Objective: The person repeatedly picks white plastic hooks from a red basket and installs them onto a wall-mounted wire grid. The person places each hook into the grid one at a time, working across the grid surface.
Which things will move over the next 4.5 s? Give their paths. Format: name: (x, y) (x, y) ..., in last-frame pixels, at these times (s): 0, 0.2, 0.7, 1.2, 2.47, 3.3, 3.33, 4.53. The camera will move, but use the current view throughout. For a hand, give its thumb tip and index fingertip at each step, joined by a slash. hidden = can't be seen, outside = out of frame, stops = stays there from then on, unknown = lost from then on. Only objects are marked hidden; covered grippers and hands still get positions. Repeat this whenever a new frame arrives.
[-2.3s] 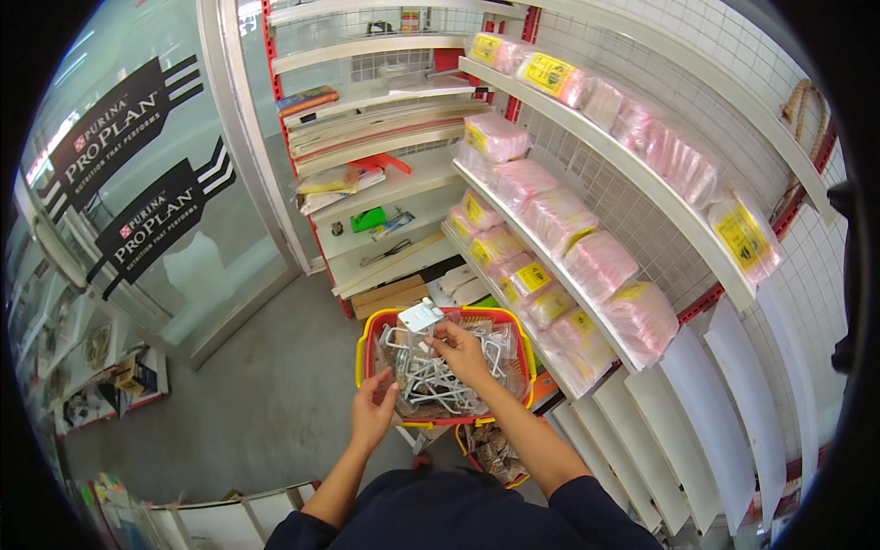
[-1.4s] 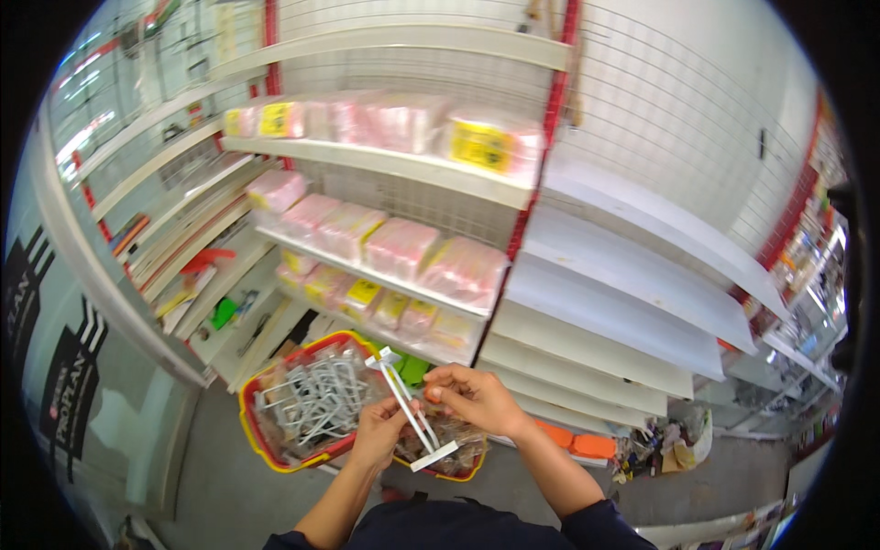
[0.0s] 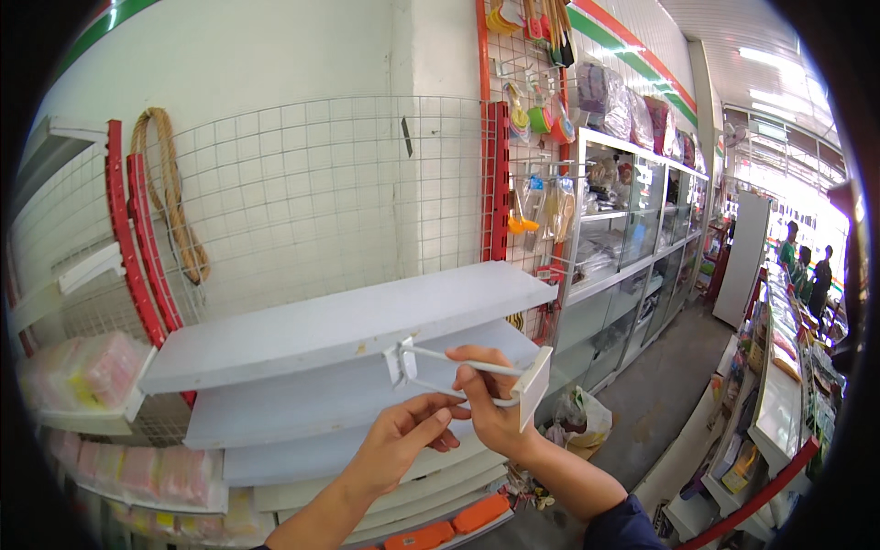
white display hook with label plate: (467, 374) (477, 296) (520, 139) (504, 114) (503, 114) (500, 118) stops
left hand: (442, 410)/(458, 400) (458, 339)/(470, 335) (438, 282)/(437, 274) (441, 289)/(434, 279) (447, 284)/(442, 276) (445, 285)/(442, 277) (445, 285)/(442, 277) (443, 323)/(438, 311)
right hand: (457, 368)/(450, 349) (475, 295)/(467, 285) (517, 129)/(512, 132) (495, 103)/(494, 107) (495, 108)/(498, 115) (492, 113)/(494, 119) (492, 113)/(494, 119) (487, 214)/(483, 197)

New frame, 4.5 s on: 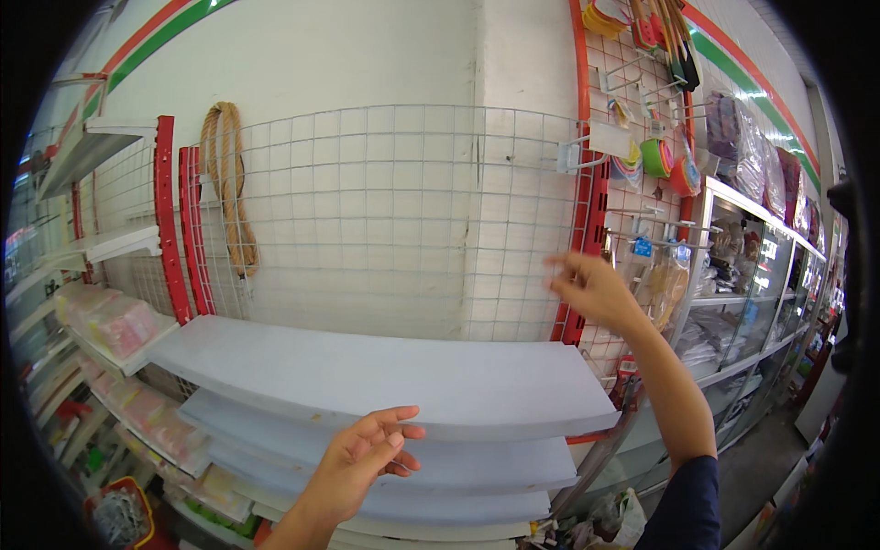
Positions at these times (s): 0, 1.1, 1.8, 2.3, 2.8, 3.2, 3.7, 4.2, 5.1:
white display hook with label plate: hidden hidden hidden hidden (136, 514) (127, 498) (118, 520) (111, 531) outside
right hand: (547, 288)/(552, 260) outside outside/(157, 548) (145, 518)/(150, 518) (134, 517)/(138, 520) (125, 502)/(127, 502) (112, 505)/(113, 507) (94, 505)/(98, 506) outside/(152, 536)

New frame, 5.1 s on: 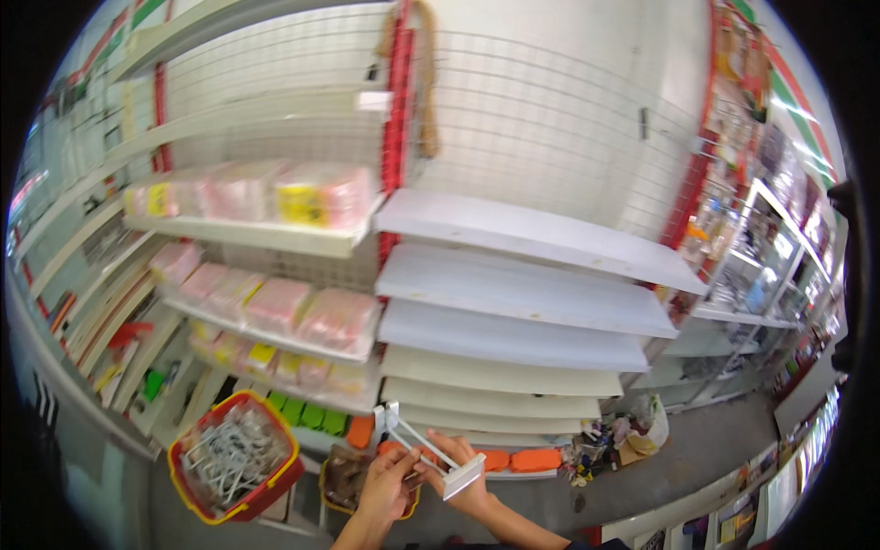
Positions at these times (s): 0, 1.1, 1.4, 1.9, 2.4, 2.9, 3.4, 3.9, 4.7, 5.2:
white display hook with label plate: (426, 448) (689, 280) (702, 224) (701, 143) (692, 130) stops
left hand: (409, 450)/(415, 456) (604, 322)/(601, 308) (606, 298)/(605, 285) (624, 282)/(621, 271) (635, 286)/(630, 274) (646, 287)/(641, 278) (648, 287)/(643, 277) (649, 285)/(643, 277) (645, 285)/(641, 275) (628, 291)/(621, 284)
right hand: (415, 465)/(431, 430) (680, 288)/(679, 272) (702, 221)/(697, 214) (700, 133)/(699, 135) (690, 120)/(690, 123) (689, 125)/(688, 127) (682, 128)/(682, 140) (682, 129)/(679, 137) (674, 168)/(688, 151) (680, 270)/(672, 231)

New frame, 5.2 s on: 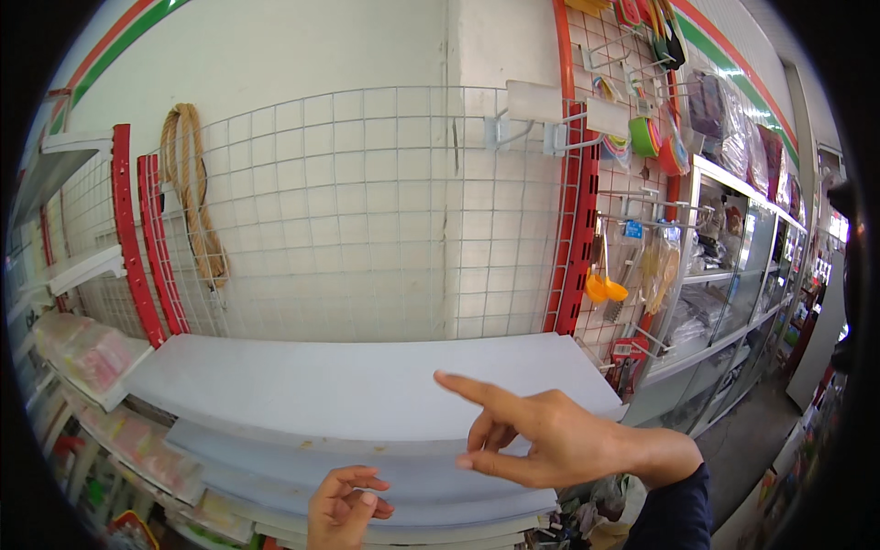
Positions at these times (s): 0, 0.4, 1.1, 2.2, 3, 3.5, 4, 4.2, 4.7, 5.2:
white display hook with T-bar: hidden hidden hidden outside outside outside hidden hidden hidden (113, 528)
left hand: (369, 493)/(370, 473) outside/(226, 541) unknown
right hand: (469, 463)/(446, 373) outside/(308, 527) outside outside outside/(137, 549) outside/(148, 545) unknown

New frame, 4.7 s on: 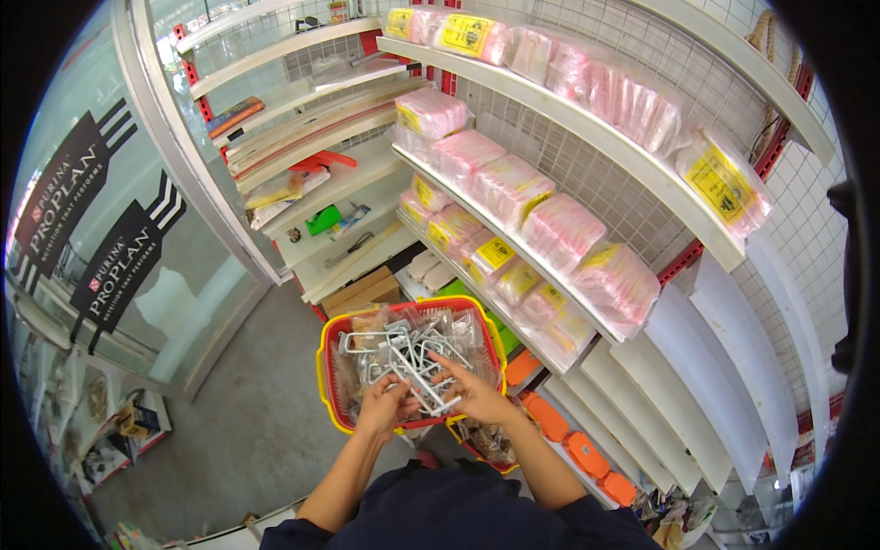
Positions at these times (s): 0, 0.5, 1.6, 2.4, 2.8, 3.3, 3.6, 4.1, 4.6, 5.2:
white display hook with T-bar: (419, 381) (497, 356) (555, 370) (716, 444) hidden hidden hidden hidden hidden hidden
white display hook with T-bar: hidden (430, 365) (447, 375) (684, 468) (704, 483) (709, 462) (739, 429) (780, 432) (816, 431) hidden
left hand: (408, 379)/(408, 382) (447, 373)/(435, 362) (432, 340)/(433, 338) (659, 430)/(657, 429) (688, 444)/(680, 438) (688, 439)/(680, 437) (715, 419)/(705, 410) (748, 429)/(733, 414) (800, 427)/(785, 412) unknown
right hand: (438, 400)/(430, 358) (505, 363)/(500, 349) (589, 368)/(568, 357) (727, 437)/(717, 429) unknown

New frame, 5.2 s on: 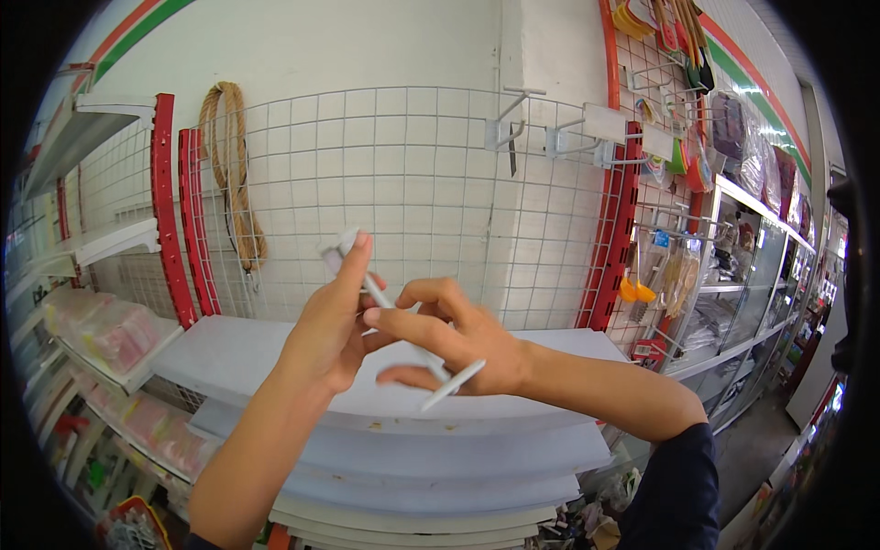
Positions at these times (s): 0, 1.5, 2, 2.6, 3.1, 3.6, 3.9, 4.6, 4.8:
white display hook with T-bar: (399, 319) (438, 111) (404, 124) hidden hidden hidden hidden hidden hidden
white display hook with T-bar: hidden hidden hidden hidden hidden (163, 549) (151, 536) (114, 534) hidden
left hand: (348, 236)/(379, 285) (247, 340)/(334, 376) (166, 423)/(254, 459) unknown
right hand: (394, 377)/(369, 322) (418, 108)/(449, 96) (370, 256)/(395, 232) unknown

